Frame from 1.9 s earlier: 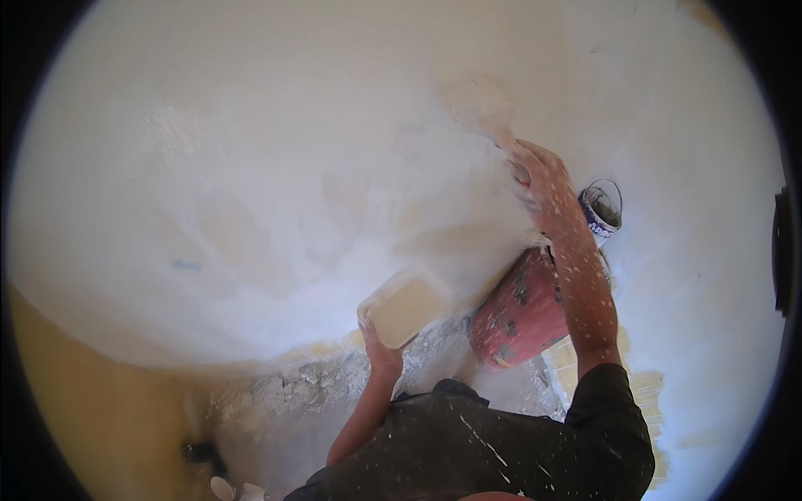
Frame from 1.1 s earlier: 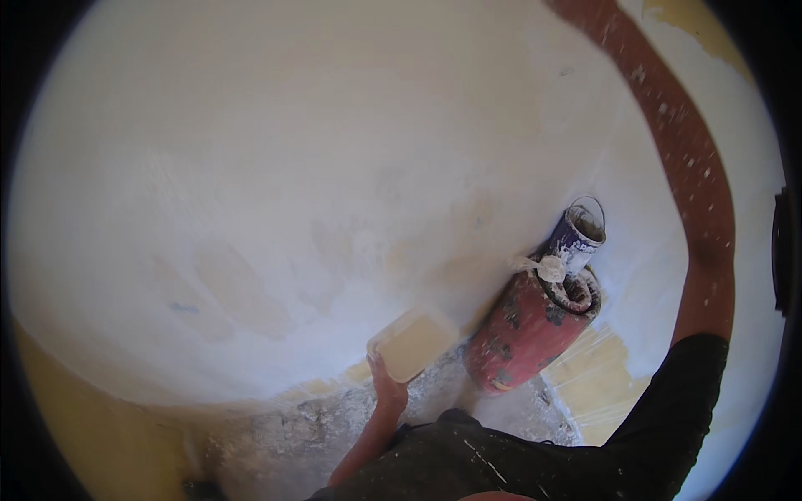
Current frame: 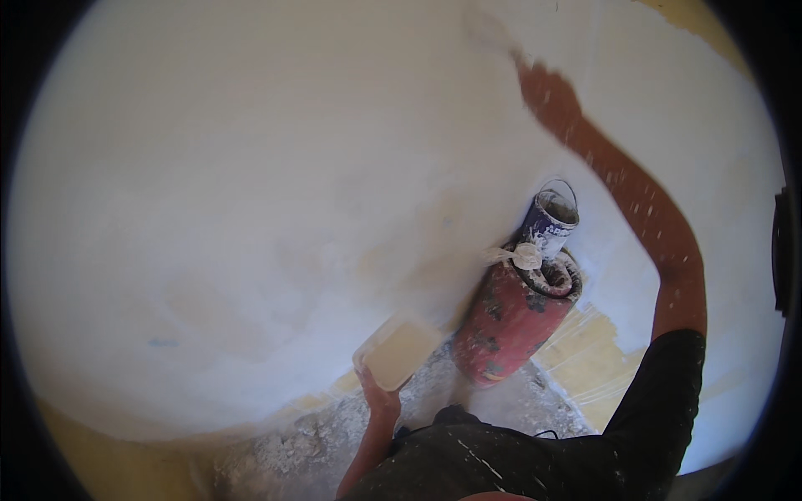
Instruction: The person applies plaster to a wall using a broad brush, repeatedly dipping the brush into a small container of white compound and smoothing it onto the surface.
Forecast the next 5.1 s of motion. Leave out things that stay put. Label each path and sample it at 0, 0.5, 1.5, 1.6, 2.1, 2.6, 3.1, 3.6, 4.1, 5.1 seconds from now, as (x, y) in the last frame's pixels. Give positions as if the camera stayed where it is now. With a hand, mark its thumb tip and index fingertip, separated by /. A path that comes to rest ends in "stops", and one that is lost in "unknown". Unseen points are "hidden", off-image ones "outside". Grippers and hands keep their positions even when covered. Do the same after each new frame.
broad paint brush: (496, 35) (495, 55) (535, 141) (544, 144) (549, 148) (553, 151) (557, 220) (550, 308) (573, 337) (595, 287)
small rectangular plastic container: (397, 351) (416, 338) (468, 304) (472, 308) (482, 320) (484, 317) (508, 301) (521, 313) (544, 341) (572, 288)
left hand: (361, 365)/(367, 353) (386, 348)/(389, 336) (485, 320)/(447, 309) (488, 325)/(452, 309) (500, 337)/(465, 321) (502, 334)/(464, 321) (507, 315)/(484, 295) (493, 318)/(492, 310) (520, 342)/(517, 335) (549, 278)/(553, 281)
right hand: (537, 80)/(518, 59) (538, 60)/(528, 50) (575, 113)/(574, 111) (578, 118)/(578, 117) (598, 58)/(599, 52) (575, 159)/(565, 147) (617, 142)/(613, 126) (575, 306)/(567, 308) (586, 351)/(588, 343) (602, 304)/(601, 304)

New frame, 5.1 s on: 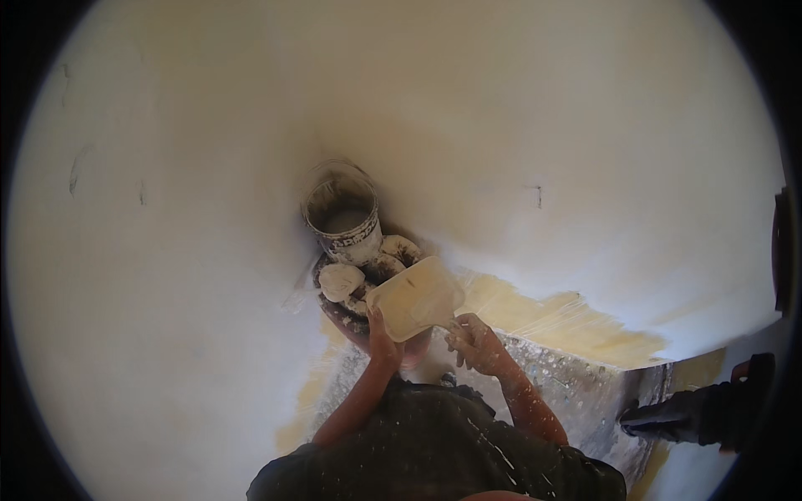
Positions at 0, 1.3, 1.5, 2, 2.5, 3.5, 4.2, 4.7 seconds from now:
broad paint brush: (435, 311) (477, 133) (484, 99) (473, 150) (493, 131) (503, 177) (478, 224) (463, 250)
small rectangular plastic container: (414, 298) (383, 280) (385, 286) (377, 290) stops
left hand: (370, 311)/(385, 298) (335, 286)/(352, 275) (336, 294)/(352, 282) (331, 295)/(350, 285) (338, 300)/(352, 289) (334, 299)/(351, 286) stops
right hand: (451, 338)/(455, 329) (459, 40)/(434, 37) (479, 147)/(475, 131) (478, 170)/(478, 155) (474, 183)/(483, 157) (488, 215)/(491, 199) (530, 89)/(519, 71) (456, 270)/(452, 263)

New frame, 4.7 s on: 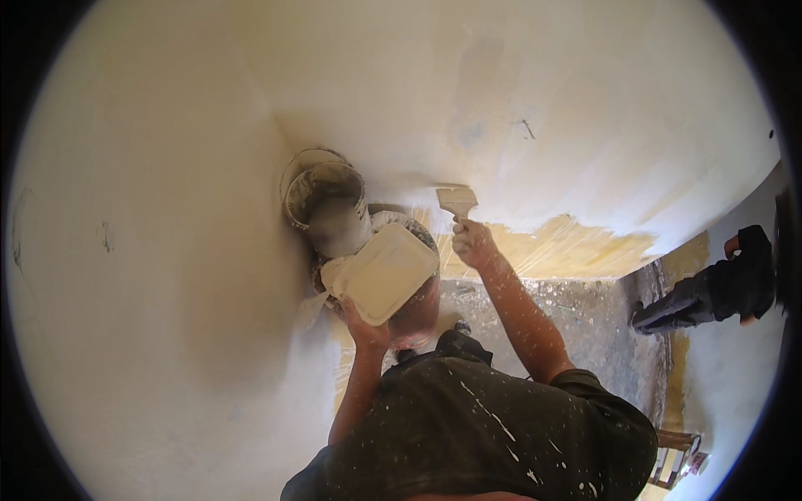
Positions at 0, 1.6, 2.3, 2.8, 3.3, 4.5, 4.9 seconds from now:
broad paint brush: (457, 203) (409, 276) (398, 270) (475, 115) (477, 188) (475, 196) (494, 93)
small rectangular plastic container: (387, 273) (404, 261) (397, 254) (387, 245) (386, 260) (385, 273) (384, 272)
left hand: (342, 299)/(353, 280) (366, 283)/(359, 271) (360, 286)/(350, 275) (348, 275)/(349, 258) (347, 287)/(350, 270) (343, 300)/(348, 280) (345, 299)/(347, 281)
right hand: (457, 224)/(451, 218) (446, 293)/(433, 278) (430, 290)/(423, 267) (499, 161)/(491, 151) (481, 205)/(478, 200) (478, 211)/(479, 212) (506, 140)/(491, 135)

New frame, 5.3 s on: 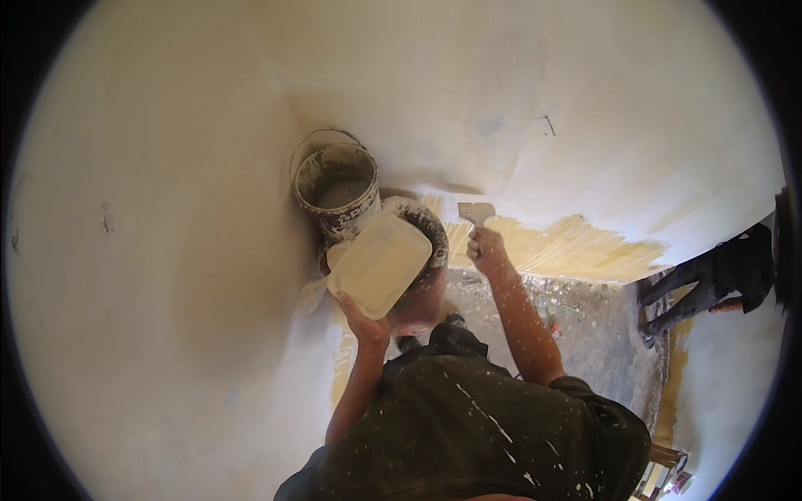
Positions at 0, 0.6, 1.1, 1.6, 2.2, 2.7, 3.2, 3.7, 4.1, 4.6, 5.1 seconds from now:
broad paint brush: (476, 213) (508, 125) (500, 169) (481, 181) (490, 96) (475, 214) (484, 115) (476, 179) (492, 74) (475, 232) (497, 99)
small rectangular plastic container: (380, 263) (394, 250) (431, 282) (447, 302) (446, 303) (449, 302) (453, 298) (454, 299) (453, 301) (455, 295) (463, 300)
left hand: (341, 293)/(343, 273) (358, 291)/(352, 269) (420, 326)/(400, 305) (465, 322)/(428, 328) (462, 333)/(423, 332) (469, 316)/(436, 330) (469, 316)/(439, 327) (472, 317)/(438, 328) (473, 319)/(434, 328) (473, 318)/(442, 328) (480, 316)/(451, 326)
right hand: (475, 224)/(474, 227) (500, 169)/(489, 160) (488, 185)/(489, 186) (473, 211)/(467, 210) (468, 148)/(462, 138) (456, 219)/(455, 221) (472, 165)/(464, 158) (451, 211)/(454, 218) (467, 132)/(461, 120) (461, 244)/(462, 243) (490, 154)/(472, 149)

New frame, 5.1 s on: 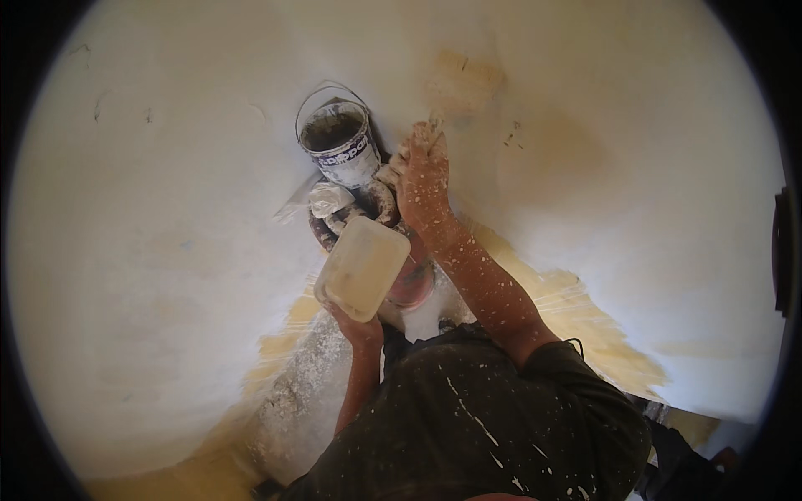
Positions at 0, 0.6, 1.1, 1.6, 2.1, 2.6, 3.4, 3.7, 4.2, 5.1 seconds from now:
broad paint brush: (459, 90) (453, 169) (456, 203) (451, 105) (475, 220) (493, 171) (405, 274) (399, 281) (388, 276) (381, 267)
small rectangular plastic container: (362, 268) (359, 273) (361, 268) (362, 267) (356, 278) (356, 281) (373, 274) (378, 274) (394, 260) (393, 259)
left hand: (373, 292)/(334, 280) (366, 297)/(331, 283) (375, 291)/(336, 277) (357, 294)/(337, 277) (367, 301)/(330, 291) (369, 305)/(330, 294) (351, 301)/(339, 284) (365, 299)/(341, 283) (364, 291)/(358, 273) (364, 289)/(355, 275)
right hand: (422, 142)/(415, 134) (421, 187)/(415, 179) (439, 214)/(432, 213) (414, 164)/(412, 157) (452, 227)/(446, 223) (463, 209)/(456, 205) (433, 288)/(433, 272) (429, 301)/(428, 274) (415, 295)/(415, 269) (414, 293)/(411, 265)

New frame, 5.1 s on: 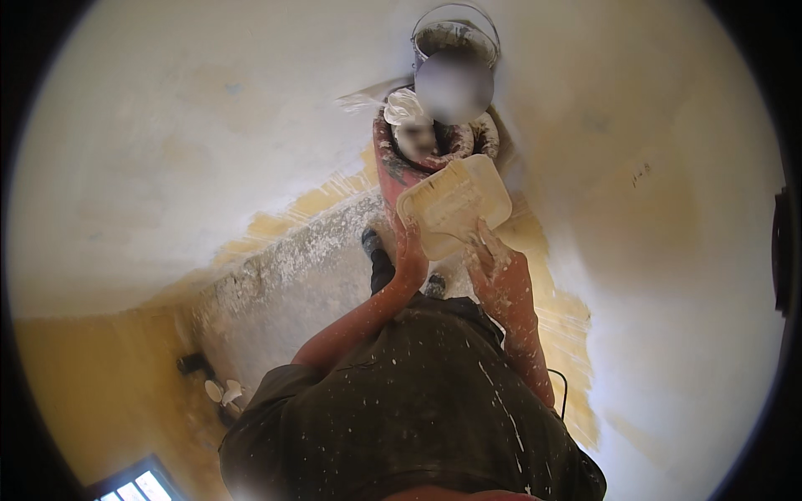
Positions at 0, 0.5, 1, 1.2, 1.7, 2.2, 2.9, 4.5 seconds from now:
broad paint brush: (451, 210) (473, 167) (590, 87) (615, 108) (607, 104) (585, 92) (648, 32) (545, 141)
small rectangular plastic container: (454, 205) (432, 208) (404, 184) (403, 179) (419, 196) (401, 210) (374, 216) (342, 309)
left hand: (410, 219)/(404, 200) (386, 224)/(387, 207) (361, 195)/(370, 179) (361, 190)/(370, 173) (385, 210)/(384, 190) (367, 231)/(369, 207) (329, 243)/(339, 216) (320, 342)/(316, 312)
right hand: (473, 255)/(481, 225) (475, 218)/(488, 194) (562, 119)/(550, 110) (581, 121)/(576, 113) (544, 68)/(558, 74) (540, 106)/(537, 91) (599, 19)/(593, 12) (480, 159)/(495, 148)

